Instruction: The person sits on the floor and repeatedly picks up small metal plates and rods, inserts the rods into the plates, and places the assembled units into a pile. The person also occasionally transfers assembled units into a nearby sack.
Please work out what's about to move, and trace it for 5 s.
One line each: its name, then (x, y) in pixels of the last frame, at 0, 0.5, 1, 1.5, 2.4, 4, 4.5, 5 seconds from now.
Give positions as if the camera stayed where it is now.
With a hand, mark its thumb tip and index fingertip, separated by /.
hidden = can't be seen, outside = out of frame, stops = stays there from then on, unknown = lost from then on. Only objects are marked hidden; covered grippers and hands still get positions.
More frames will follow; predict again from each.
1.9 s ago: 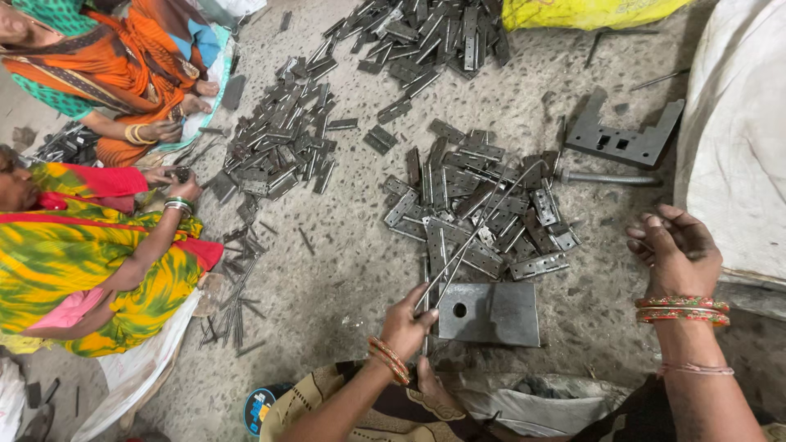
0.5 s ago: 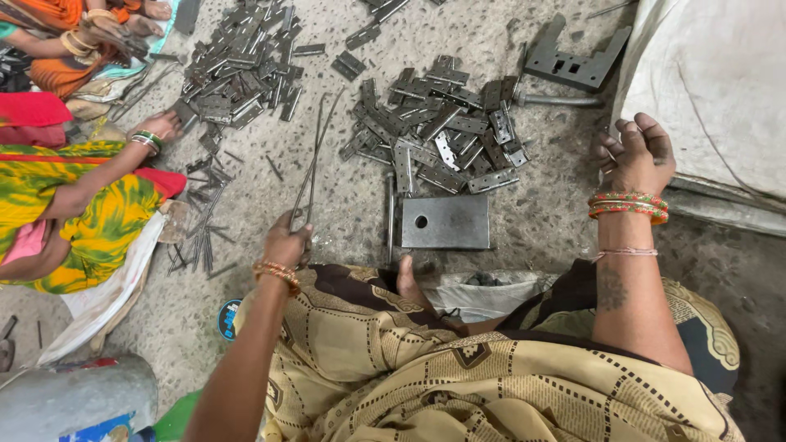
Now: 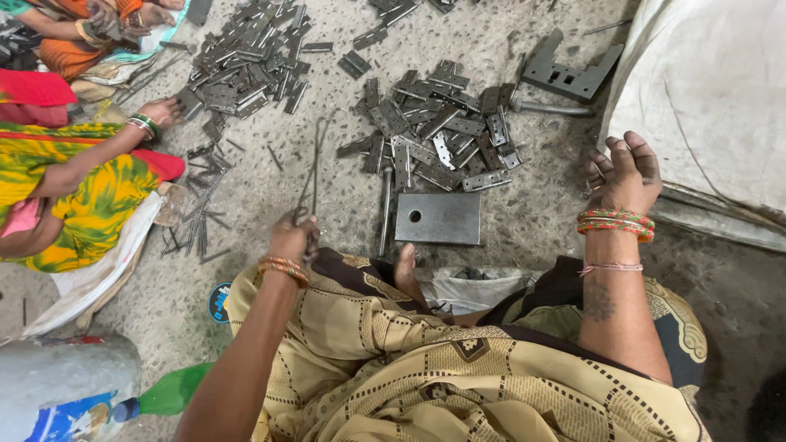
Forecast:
pair of long thin metal rods: (314, 169) (285, 166) (296, 180) stops
metal hinge: hidden hidden hidden hidden (490, 176) outside hidden hidden
left hand: (314, 219)/(309, 210) (277, 223)/(272, 216) (298, 253)/(298, 245) (409, 177)/(396, 171) (481, 198)/(473, 178) unknown
right hand: (622, 143)/(630, 136) (606, 162)/(611, 157) (600, 185)/(607, 181) (583, 194)/(588, 189) (518, 209)/(523, 194) outside outside outside

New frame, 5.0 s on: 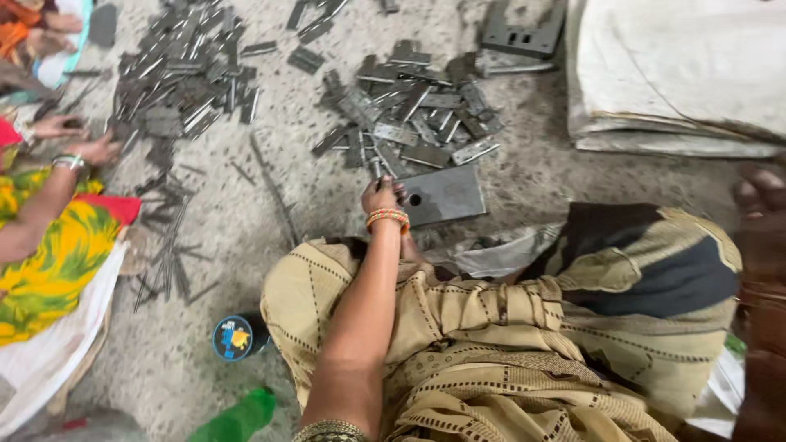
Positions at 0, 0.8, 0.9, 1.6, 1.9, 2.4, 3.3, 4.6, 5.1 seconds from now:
metal hinge: (474, 151) (474, 151) (478, 153) (445, 100) (448, 186) (476, 174) (471, 177) (456, 170) (471, 168)
left hand: (385, 169)/(390, 171) (459, 166)/(453, 153) (464, 164)/(463, 150) (437, 118)/(427, 113) (430, 206)/(434, 191) (465, 201)/(459, 183) (453, 187)/(451, 185) (450, 183)/(450, 184) (462, 186)/(463, 191)
right hand: outside (552, 121)/(553, 116) (547, 119)/(549, 114) (526, 126)/(526, 120) (503, 142)/(503, 135) (465, 168)/(467, 178) (472, 177)/(468, 175) (528, 130)/(505, 140) (515, 136)/(514, 143)

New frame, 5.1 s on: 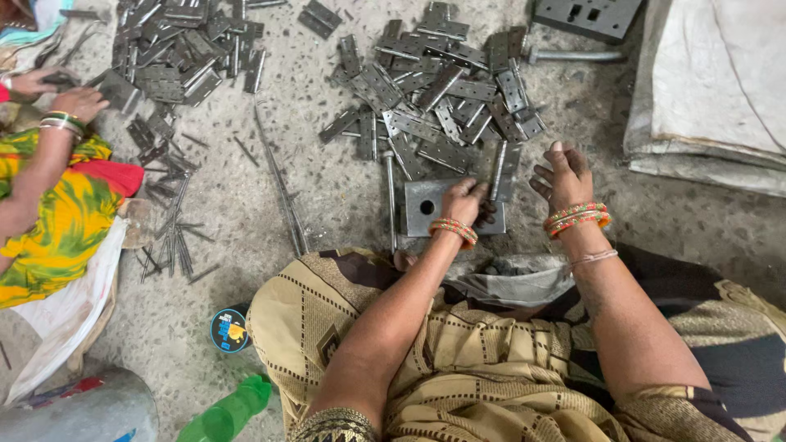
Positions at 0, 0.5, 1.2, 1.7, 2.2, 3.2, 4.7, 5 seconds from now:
metal hinge: (497, 171) (600, 144) (598, 146) (590, 147) (588, 161) (586, 171) (631, 157) (621, 157)
metal hinge: hidden hidden (387, 150) (387, 121) (447, 184) (458, 194) (625, 149) (617, 151)
left hand: (485, 185)/(486, 188) (442, 160)/(437, 152) (390, 147)/(388, 152) (392, 138)/(386, 131) (433, 199)/(432, 187) (451, 202)/(439, 175) (433, 155)/(448, 138) (427, 158)/(435, 152)
right hand: (556, 141)/(554, 144) (591, 133)/(606, 120) (588, 134)/(603, 112) (582, 134)/(594, 111) (579, 149)/(592, 129) (576, 159)/(584, 139) (627, 130)/(645, 116) (617, 129)/(629, 121)

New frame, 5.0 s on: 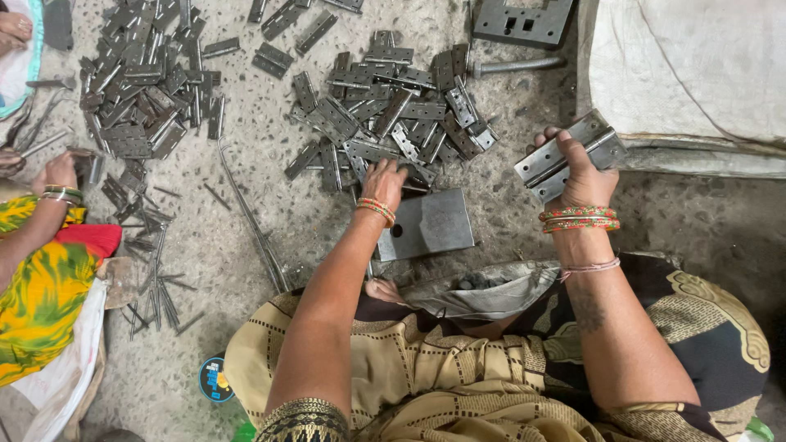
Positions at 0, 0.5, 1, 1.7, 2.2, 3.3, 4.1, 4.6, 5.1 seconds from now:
metal hinge: (571, 160) (552, 156) (551, 164) (526, 168) (531, 167) (624, 139) (569, 151) (552, 161) (544, 160)
metal hinge: (566, 155) (547, 152) (547, 160) (523, 165) hidden hidden hidden hidden hidden
metal hinge: (411, 178) (400, 152) (426, 211) (409, 202) (500, 180) (617, 130) hidden hidden hidden
metal hinge: hidden hidden (372, 151) (372, 151) (372, 151) (382, 165) (342, 146) (430, 207) (423, 193)
left hand: (396, 178)/(404, 171) (394, 164)/(387, 148) (424, 224)/(410, 198) (407, 198)/(402, 194) (497, 208)/(503, 190) (378, 183)/(367, 163) (354, 165)/(340, 153) (411, 227)/(413, 209) (418, 208)/(406, 198)
right hand: (561, 134)/(574, 125) (542, 140)/(551, 127) (543, 146)/(555, 135) (521, 144)/(523, 140) (509, 152)/(523, 148) (621, 115)/(641, 103) (565, 129)/(583, 121) (546, 140)/(565, 132) (536, 142)/(554, 135)

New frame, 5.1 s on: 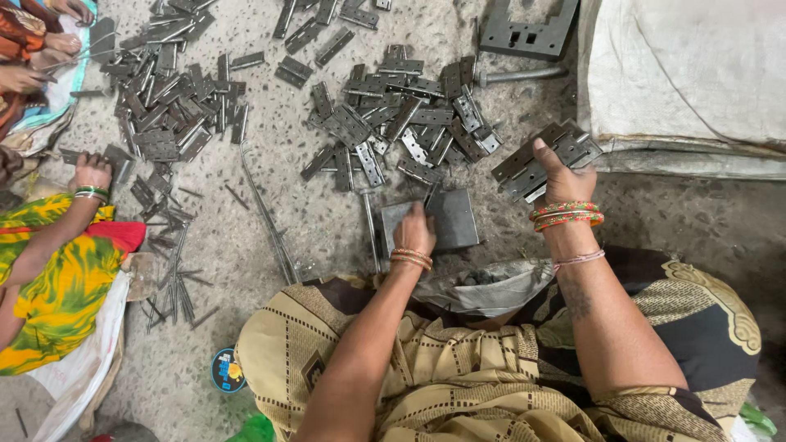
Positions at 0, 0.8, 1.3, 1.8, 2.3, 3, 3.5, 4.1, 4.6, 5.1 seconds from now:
long steel bolt: (372, 232) (372, 232) (372, 232) (372, 232) (372, 232) (372, 232) (364, 220) (346, 165) (433, 212) (349, 190)
metal hinge: (547, 162) (543, 166) (542, 167) (546, 170) (548, 166) (552, 165) (568, 160) (575, 159) (597, 158) (580, 158)
metal hinge: (431, 196) (422, 168) (434, 199) (430, 196) (439, 193) (424, 178) (445, 210) stops
left hand: (426, 210)/(415, 201) (426, 194)/(411, 186) (447, 220)/(420, 212) (431, 190)/(425, 212) (437, 202)/(427, 202) (417, 200)/(421, 193) (399, 214)/(393, 214) (354, 183)/(354, 186) (410, 229)/(406, 222) (357, 199)/(358, 213)
right hand: (539, 145)/(556, 139) (535, 147)/(552, 140) (535, 150)/(547, 147) (537, 156)/(551, 152) (541, 150)/(556, 145) (546, 149)/(563, 142) (561, 142)/(580, 132) (569, 140)/(588, 133) (591, 137)/(612, 128) (576, 139)/(596, 133)

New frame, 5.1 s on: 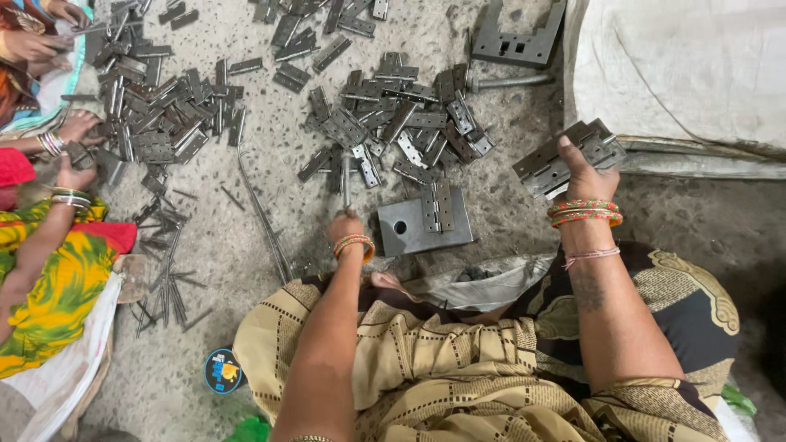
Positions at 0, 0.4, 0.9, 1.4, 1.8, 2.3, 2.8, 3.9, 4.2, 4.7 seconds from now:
long steel bolt: (346, 190) (335, 221) (335, 221) (335, 221) (335, 221) (335, 221) (335, 221) (326, 211) (240, 140) (407, 181)
metal hinge: (567, 158) (554, 161) (532, 166) (461, 182) (474, 179) (472, 185) (468, 193) (446, 205) stops
metal hinge: (437, 206) (437, 206) (440, 199) (420, 168) hidden hidden hidden hidden hidden hidden
left hand: (353, 201)/(353, 215) (414, 199)/(389, 190) (436, 204)/(426, 178) (444, 171)/(424, 145) (475, 196)/(450, 171) (486, 207)/(460, 180) (474, 198)/(455, 172) (340, 211)/(347, 213) (306, 187)/(304, 168) (402, 219)/(396, 201)
right hand: (564, 140)/(583, 135) (550, 142)/(566, 137) (527, 140)/(538, 143) (477, 145)/(452, 163) (455, 177)/(453, 186) (459, 186)/(457, 174) (454, 204)/(453, 179) (428, 218)/(427, 194) stops

